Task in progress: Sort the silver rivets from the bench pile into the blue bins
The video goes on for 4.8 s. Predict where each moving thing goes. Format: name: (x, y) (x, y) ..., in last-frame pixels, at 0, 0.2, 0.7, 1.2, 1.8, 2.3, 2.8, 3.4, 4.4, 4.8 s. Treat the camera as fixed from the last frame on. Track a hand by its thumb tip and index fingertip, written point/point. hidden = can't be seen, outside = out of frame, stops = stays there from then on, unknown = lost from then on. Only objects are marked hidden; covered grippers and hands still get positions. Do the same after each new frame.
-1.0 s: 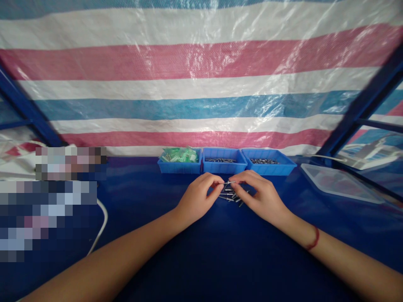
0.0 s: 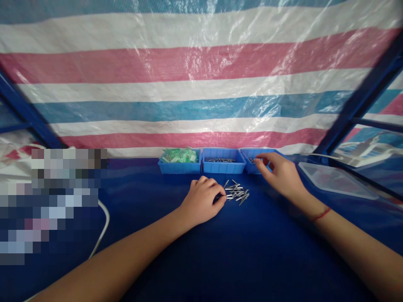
silver rivet: hidden (227, 197) (224, 191) (224, 192) (227, 192) (227, 190) (226, 189) (226, 188) (246, 161) hidden
left hand: (225, 197)/(224, 197) (224, 194)/(222, 197) (226, 197)/(221, 197) (224, 192)/(220, 196) (228, 192)/(221, 195) (226, 190)/(224, 191) (225, 189)/(225, 190) (225, 188)/(224, 190) (225, 190)/(223, 183) (226, 199)/(224, 199)
right hand: (256, 161)/(254, 159) (243, 174)/(239, 174) (228, 196)/(225, 198) (227, 196)/(223, 194) (228, 197)/(226, 199) (227, 195)/(225, 196) (228, 193)/(226, 196) (228, 194)/(226, 197) (251, 164)/(250, 167) (271, 158)/(273, 164)

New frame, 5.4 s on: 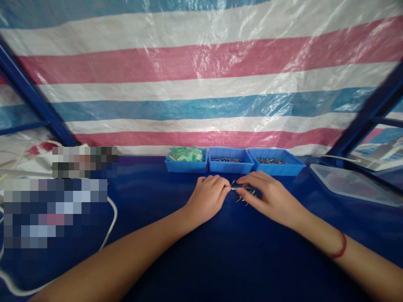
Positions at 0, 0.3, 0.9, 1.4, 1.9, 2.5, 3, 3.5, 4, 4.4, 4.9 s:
silver rivet: (234, 188) (234, 190) (235, 189) (235, 189) (234, 188) (238, 177) (270, 159) hidden hidden hidden hidden
left hand: (229, 188)/(229, 191) (232, 189)/(232, 192) (234, 191)/(234, 190) (232, 190)/(232, 191) (232, 189)/(232, 190) (232, 189)/(233, 179) (237, 200)/(240, 201) (233, 197)/(237, 192) (233, 196)/(232, 199) (231, 194)/(231, 197) (223, 186)/(233, 185)
right hand: (240, 189)/(238, 186) (237, 195)/(234, 196) (236, 194)/(235, 199) (236, 194)/(234, 200) (236, 194)/(232, 198) (247, 177)/(243, 177) (272, 158)/(269, 158) (246, 179)/(242, 182) (241, 186)/(237, 190) (240, 187)/(236, 191) (238, 188)/(234, 185)

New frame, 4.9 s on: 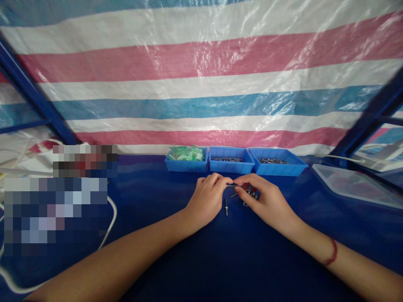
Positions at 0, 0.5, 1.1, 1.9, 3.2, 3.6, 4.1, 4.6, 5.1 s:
left hand: (223, 186)/(233, 185) (232, 190)/(234, 187) (232, 188)/(234, 192) (234, 190)/(233, 189) (232, 197)/(229, 195) (230, 197)/(226, 194) (227, 195)/(220, 193) (223, 195)/(219, 197) (230, 192)/(228, 193)
right hand: (239, 188)/(235, 185) (238, 186)/(236, 188) (237, 188)/(235, 189) (239, 188)/(236, 189) (249, 172)/(248, 182) (244, 179)/(243, 190) (242, 181)/(241, 190) (242, 182)/(240, 190) (235, 191)/(235, 194)

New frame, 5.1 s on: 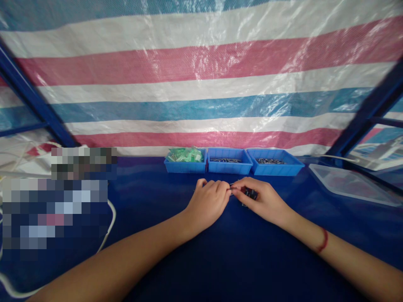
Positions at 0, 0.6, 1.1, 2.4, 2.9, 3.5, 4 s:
silver rivet: (230, 189) (231, 187) (232, 185) (230, 187) (268, 162) hidden hidden
left hand: (229, 192)/(227, 194) (229, 190)/(230, 192) (227, 187)/(230, 192) (230, 190)/(230, 191) (237, 205)/(242, 197) (227, 194)/(233, 193) (224, 188)/(231, 186)
right hand: (234, 191)/(234, 195) (237, 187)/(233, 189) (237, 186)/(235, 186) (237, 187)/(236, 191) (273, 157)/(272, 162) (254, 166)/(249, 176) (236, 191)/(233, 196)

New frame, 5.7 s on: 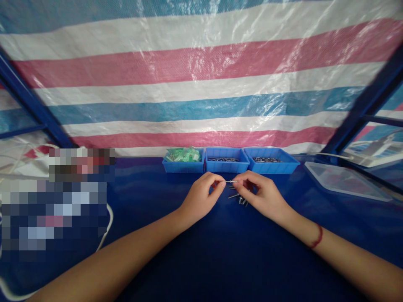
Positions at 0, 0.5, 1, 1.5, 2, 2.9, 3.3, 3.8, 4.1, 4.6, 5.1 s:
silver rivet: (230, 181) (269, 159) hidden hidden hidden hidden hidden hidden hidden hidden hidden
left hand: (224, 183)/(225, 187) (237, 210)/(241, 193) (228, 197)/(232, 199) (228, 196)/(227, 195) (230, 195)/(227, 193) (224, 185)/(225, 188) (222, 182)/(225, 180) (223, 181)/(226, 182) (224, 181)/(225, 183) (224, 182)/(224, 184) (225, 185)/(225, 181)
right hand: (234, 184)/(234, 187) (273, 155)/(272, 159) (265, 160)/(262, 160) (241, 177)/(238, 176) (237, 182)/(233, 184) (232, 188)/(230, 192) (233, 186)/(227, 187) (231, 188)/(229, 193) (231, 189)/(229, 192) (232, 189)/(229, 193) (238, 181)/(236, 185)

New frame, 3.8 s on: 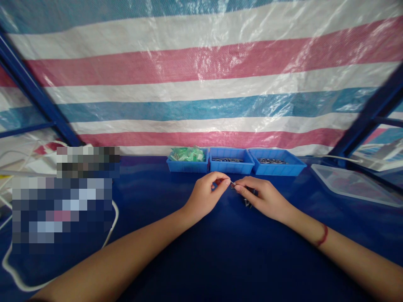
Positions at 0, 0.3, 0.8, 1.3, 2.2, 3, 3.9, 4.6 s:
silver rivet: (232, 183) (232, 184) (233, 185) (234, 181) (265, 162) hidden hidden hidden
left hand: (228, 181)/(231, 183) (229, 181)/(230, 183) (229, 182)/(229, 184) (230, 185)/(230, 181) (239, 202)/(240, 202) (228, 187)/(232, 181) (233, 187)/(234, 187) (232, 185)/(233, 185)
right hand: (237, 188)/(234, 193) (236, 189)/(234, 193) (237, 189)/(234, 193) (244, 181)/(242, 185) (261, 165)/(261, 158) (237, 188)/(234, 186) (235, 191)/(232, 195) (234, 192)/(231, 197)

